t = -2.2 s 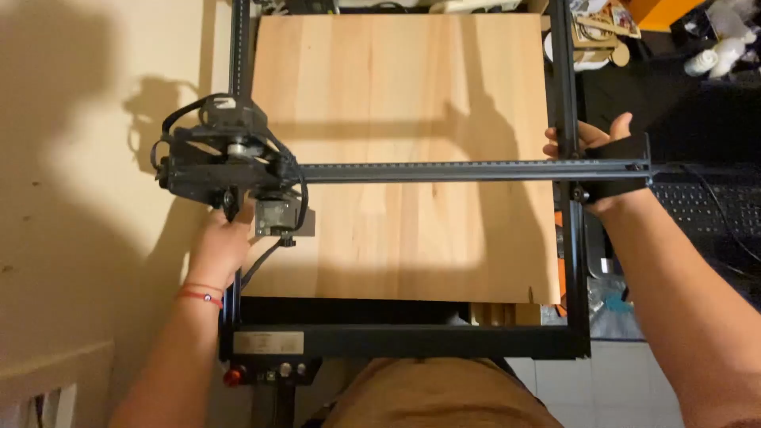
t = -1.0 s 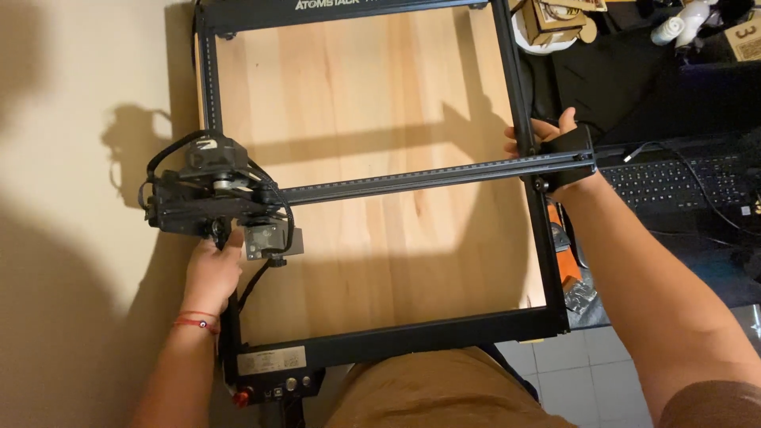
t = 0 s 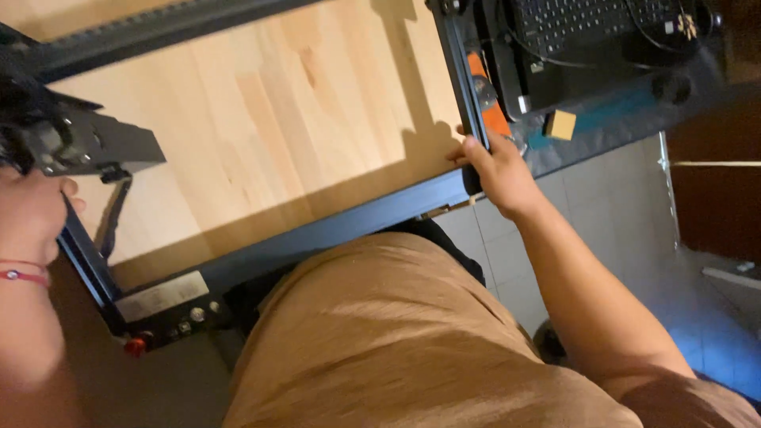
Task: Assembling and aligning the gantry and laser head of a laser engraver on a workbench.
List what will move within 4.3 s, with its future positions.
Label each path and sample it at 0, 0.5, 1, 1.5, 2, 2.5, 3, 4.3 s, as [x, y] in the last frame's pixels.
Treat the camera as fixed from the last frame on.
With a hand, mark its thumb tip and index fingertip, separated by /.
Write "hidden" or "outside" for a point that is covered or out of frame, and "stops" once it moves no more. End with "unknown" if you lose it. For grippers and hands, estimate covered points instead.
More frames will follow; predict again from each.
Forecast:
black laser engraver frame: [226, 48] [240, 36] [264, 49] outside [238, 24] [249, 8] [248, 15] [268, 21]
laser head on gantry: [48, 125] [54, 121] [58, 111] [106, 23] [35, 62] outside outside [1, 91]
left hand: [47, 175]/[60, 173] [45, 158]/[49, 163] [46, 148]/[65, 167] [47, 268]/[60, 252] [63, 255]/[74, 236] [87, 187]/[15, 140] [95, 196]/[8, 147] [88, 175]/[21, 115]
right hand: [466, 137]/[451, 154] [479, 127]/[459, 149] [483, 132]/[477, 155] [483, 129]/[470, 132] [474, 129]/[460, 147] [475, 131]/[462, 138] [463, 142]/[460, 142] [461, 144]/[462, 131]

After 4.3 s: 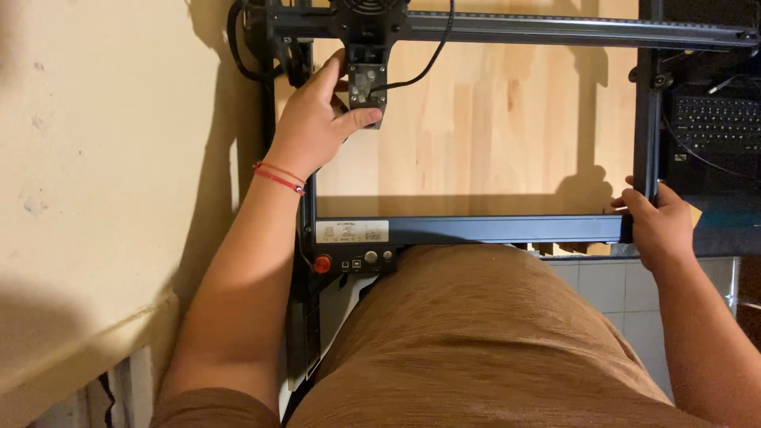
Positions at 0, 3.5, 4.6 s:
black laser engraver frame: [476, 53] [508, 53] [467, 46]
left hand: [383, 111]/[356, 56] [346, 133]/[330, 96] [350, 116]/[335, 62]
right hand: [627, 193]/[625, 184] [527, 275]/[514, 261] [496, 244]/[495, 209]

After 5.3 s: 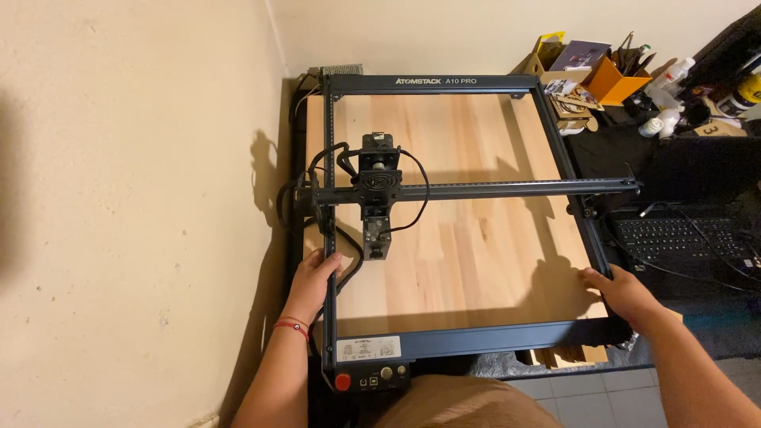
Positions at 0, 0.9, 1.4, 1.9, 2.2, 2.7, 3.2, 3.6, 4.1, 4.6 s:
left hand: [339, 254]/[339, 269] [335, 253]/[337, 265] [379, 251]/[351, 212] [386, 244]/[360, 213] [387, 243]/[363, 215] [385, 243]/[361, 214] [385, 244]/[362, 213] [384, 242]/[362, 213] [381, 244]/[360, 220] [379, 250]/[359, 224]
right hand: [585, 269]/[587, 281] [584, 264]/[585, 273] [585, 267]/[590, 277] [585, 267]/[586, 278] [585, 269]/[586, 279] [584, 267]/[586, 276] [585, 267]/[587, 276] [585, 267]/[586, 276] [537, 305]/[542, 273] [428, 362]/[432, 323]

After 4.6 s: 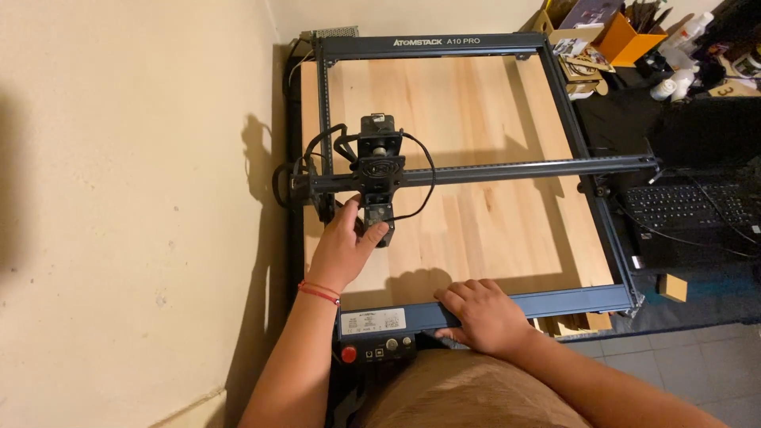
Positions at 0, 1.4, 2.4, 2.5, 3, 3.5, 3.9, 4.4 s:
laser head on gantry: [378, 177] [387, 237] [375, 154] [374, 147] [368, 115] [368, 86] [364, 58] [364, 44]
left hand: [384, 224]/[362, 198] [394, 296]/[365, 253] [384, 212]/[354, 175] [383, 203]/[354, 167] [378, 168]/[351, 138] [375, 135]/[353, 110] [373, 106]/[350, 82] [371, 92]/[349, 69]
right hand: [435, 335]/[439, 296] [439, 333]/[442, 295] [434, 335]/[439, 297] [434, 335]/[439, 297] [432, 335]/[438, 299] [432, 333]/[438, 300] [445, 320]/[435, 298] [442, 316]/[438, 303]

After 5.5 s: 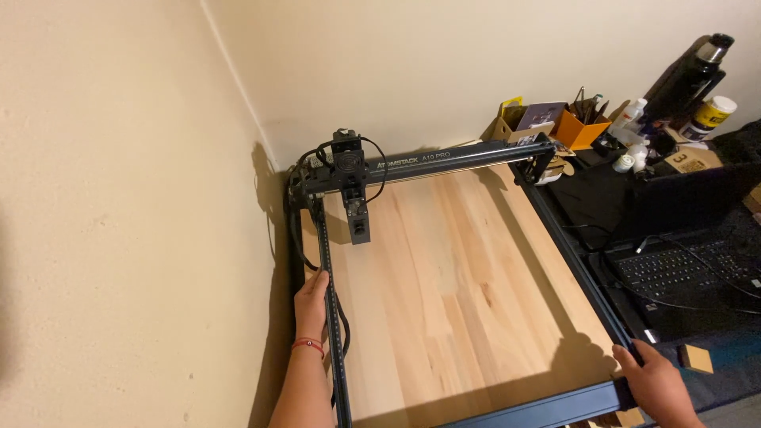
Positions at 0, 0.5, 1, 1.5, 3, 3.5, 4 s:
black laser engraver frame: [446, 271] [446, 270] [445, 271] [445, 270] [445, 272] [473, 257] [474, 256]
left hand: [325, 273]/[328, 267] [323, 272]/[325, 267] [322, 273]/[329, 269] [321, 272]/[328, 267] [355, 249]/[351, 227] [370, 231]/[363, 213] [375, 219]/[365, 209]
right hand: [616, 348]/[634, 345] [615, 349]/[629, 345] [615, 349]/[625, 361] [615, 351]/[626, 364] [612, 356]/[619, 357] [609, 361]/[612, 348] [613, 360]/[612, 349]

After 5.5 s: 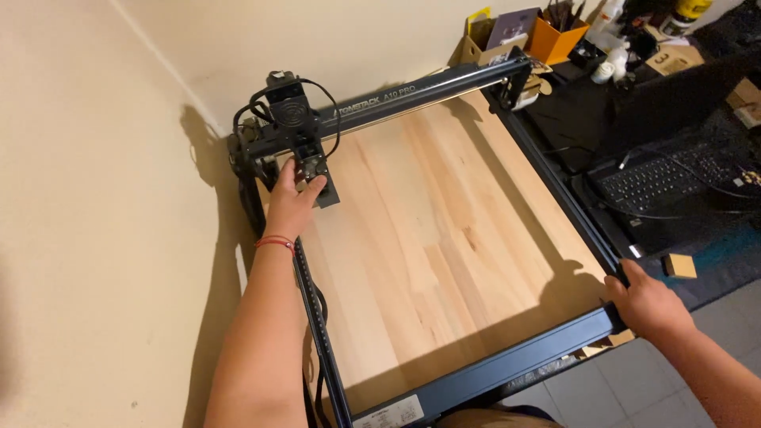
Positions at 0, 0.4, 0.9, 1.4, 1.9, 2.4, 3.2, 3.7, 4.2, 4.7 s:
laser head on gantry: [298, 133] [299, 131] [294, 119] [291, 110] [295, 117] [304, 141] [317, 195] [333, 229] [340, 256] [353, 288]
left hand: [323, 175]/[292, 157] [322, 175]/[293, 155] [316, 159]/[287, 142] [313, 150]/[284, 135] [299, 149]/[288, 143] [310, 176]/[296, 166] [325, 236]/[310, 221] [340, 274]/[322, 254] [350, 305]/[329, 280] [362, 341]/[337, 309]
right hand: [610, 278]/[623, 265] [610, 278]/[623, 265] [612, 280]/[620, 272] [611, 281]/[625, 269] [610, 280]/[627, 267] [609, 280]/[624, 268] [611, 288]/[624, 293] [611, 285]/[624, 288] [611, 288]/[621, 294] [609, 288]/[618, 296]

